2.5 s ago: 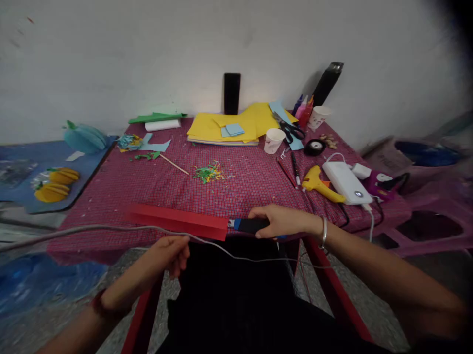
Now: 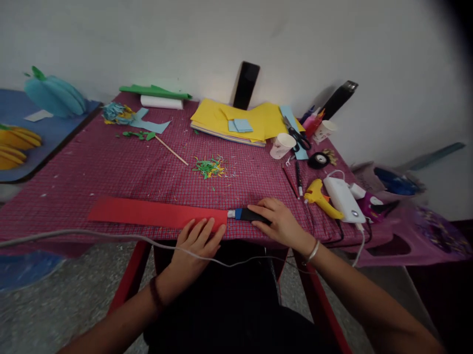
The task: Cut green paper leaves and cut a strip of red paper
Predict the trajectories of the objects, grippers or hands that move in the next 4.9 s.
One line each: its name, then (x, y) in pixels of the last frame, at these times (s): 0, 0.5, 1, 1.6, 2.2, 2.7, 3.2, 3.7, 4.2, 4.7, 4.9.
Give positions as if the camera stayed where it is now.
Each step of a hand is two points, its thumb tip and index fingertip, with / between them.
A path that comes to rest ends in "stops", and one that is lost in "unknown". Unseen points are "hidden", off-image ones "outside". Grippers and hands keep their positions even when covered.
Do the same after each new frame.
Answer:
blue and black utility knife: (251, 215) (249, 214) (249, 209) (249, 210) (250, 209) (249, 209) (248, 209) (246, 210) (244, 206) (239, 209) (238, 209)
left hand: (216, 242)/(223, 228) (218, 244)/(224, 229) (214, 245)/(224, 234) (214, 245)/(224, 232) (203, 242)/(204, 220) (182, 244)/(184, 219) (177, 243)/(183, 223) (179, 241)/(183, 220) (178, 239)/(182, 222) (174, 238)/(182, 221) (174, 237)/(183, 221)
right hand: (253, 222)/(247, 208) (254, 220)/(246, 208) (257, 212)/(245, 199) (254, 215)/(243, 202) (257, 213)/(247, 202) (252, 214)/(244, 203) (252, 213)/(245, 202) (250, 215)/(244, 204) (249, 212)/(240, 198) (244, 214)/(237, 202) (241, 214)/(235, 203)

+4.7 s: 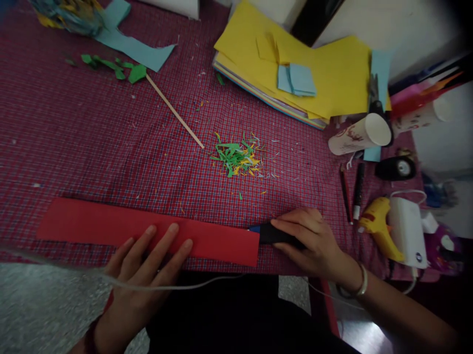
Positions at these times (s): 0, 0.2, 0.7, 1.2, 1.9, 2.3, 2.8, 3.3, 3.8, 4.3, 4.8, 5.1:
folded red paper strip: (151, 229) (151, 229) (152, 228) (155, 233) (156, 231) (158, 235) (158, 230) (163, 236) (161, 239) (165, 293) (159, 244) (160, 250)
blue and black utility knife: (273, 234) (270, 233) (276, 230) (260, 229) (262, 227) (249, 226) (266, 217) (294, 225) (309, 272) (315, 276) (320, 275) (322, 282)
left hand: (176, 257)/(190, 241) (177, 258)/(191, 243) (178, 257)/(191, 243) (179, 260)/(191, 243) (179, 261)/(191, 243) (179, 265)/(191, 246) (187, 267)/(191, 244) (189, 251)/(196, 228) (184, 259)/(184, 219) outside/(272, 339) (230, 258)/(241, 220) (213, 245)/(230, 224)
right hand: (277, 240)/(272, 224) (274, 240)/(268, 225) (278, 237)/(275, 222) (264, 237)/(258, 221) (268, 234)/(262, 219) (263, 228)/(248, 218) (269, 223)/(264, 207) (298, 235)/(297, 218) (315, 280)/(312, 261) (319, 286)/(317, 266) (323, 286)/(324, 268) (324, 293)/(326, 273)

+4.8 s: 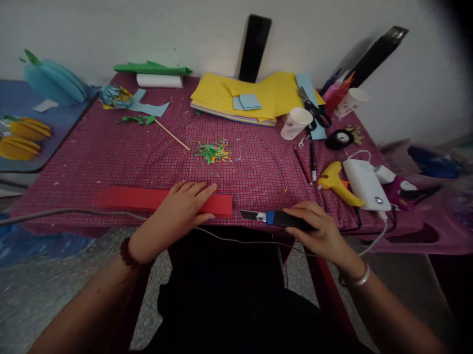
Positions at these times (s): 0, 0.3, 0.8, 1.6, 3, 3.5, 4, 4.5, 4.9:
folded red paper strip: (164, 200) (165, 201) (184, 193) (208, 192) (205, 195) (202, 195) (205, 199) (206, 200) (211, 194)
blue and black utility knife: (284, 219) (284, 222) (295, 218) (258, 194) (246, 192) (251, 189) (241, 186) stops
left hand: (213, 214)/(217, 186) (199, 203)/(210, 190) (178, 188)/(182, 183) (204, 190)/(208, 183) (209, 213)/(204, 191) (205, 217)/(205, 188) (209, 228)/(213, 197) (208, 228)/(213, 195) (182, 204)/(178, 180)
right hand: (289, 228)/(284, 212) (288, 230)/(284, 214) (297, 227)/(294, 211) (262, 199)/(256, 188) (255, 195)/(245, 186) (258, 195)/(250, 181) (248, 189)/(241, 182) (250, 191)/(243, 182) (250, 192)/(244, 182)

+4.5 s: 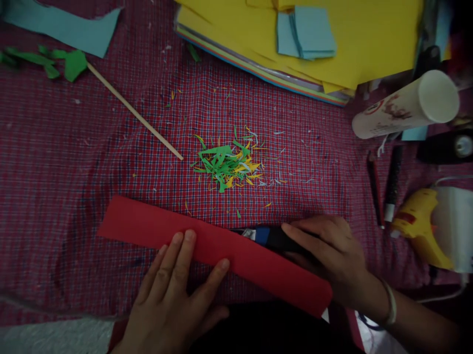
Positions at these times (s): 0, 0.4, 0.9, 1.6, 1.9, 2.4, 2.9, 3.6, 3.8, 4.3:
folded red paper strip: (214, 248) (227, 253) (229, 256) (234, 253) (240, 260) (238, 257) (242, 257) (240, 258) (237, 259) (234, 254)
blue and black utility knife: (283, 241) (283, 240) (275, 240) (273, 233) (273, 234) (257, 235) (260, 230) (253, 229) (238, 227) (249, 224)
left hand: (220, 295)/(230, 259) (174, 270)/(163, 228) (174, 272)/(147, 228) (174, 271)/(170, 231) (167, 255)/(155, 212) (184, 290)/(191, 235) (182, 288)/(180, 228) (176, 280)/(181, 245) (176, 285)/(183, 250) (178, 287)/(169, 241)
right hand: (292, 246)/(283, 230) (293, 247)/(284, 231) (287, 247)/(275, 231) (284, 240)/(273, 226) (285, 239)/(270, 223) (275, 238)/(258, 225) (278, 237)/(259, 214) (278, 231)/(254, 218) (257, 231)/(239, 216) (259, 229)/(248, 214)

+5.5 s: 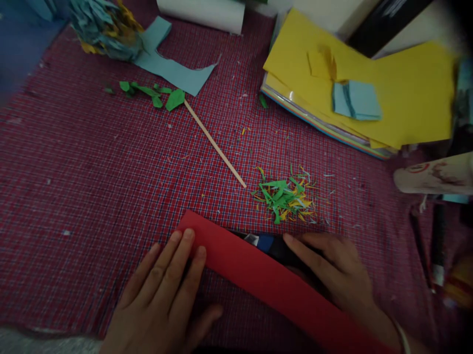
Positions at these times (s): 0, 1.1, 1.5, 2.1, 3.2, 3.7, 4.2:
folded red paper strip: (281, 290) (268, 289) (265, 287) (265, 293) hidden (270, 279) (279, 278)
blue and black utility knife: (285, 251) (268, 248) (252, 242) (247, 239) outside outside outside
left hand: (210, 297)/(204, 252) (204, 291)/(201, 256) stops
right hand: (301, 257)/(282, 238) (293, 254)/(268, 236) (274, 257)/(255, 233) (268, 254)/(249, 230) outside outside outside

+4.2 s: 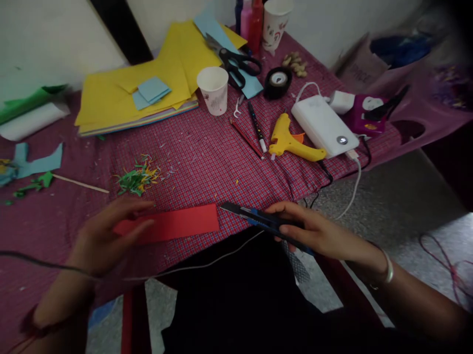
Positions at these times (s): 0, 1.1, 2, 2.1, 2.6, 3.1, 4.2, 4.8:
folded red paper strip: (161, 226) (144, 230) (135, 238) (136, 240) (147, 232) stops
blue and black utility knife: (272, 226) (259, 235) (258, 202) (255, 199) (254, 200) (246, 208) (240, 208) (241, 214)
left hand: (152, 222)/(158, 204) (188, 229)/(191, 216) (194, 216)/(184, 226) (193, 215)/(184, 225) (198, 244)/(209, 209) (200, 242)/(209, 205) (182, 211)/(194, 190) (176, 213)/(201, 211)
right hand: (277, 228)/(265, 218) (273, 243)/(257, 232) (272, 206)/(259, 197) (269, 201)/(254, 191) (268, 200)/(251, 190) (259, 212)/(242, 198) (255, 212)/(238, 199) (255, 219)/(240, 204)

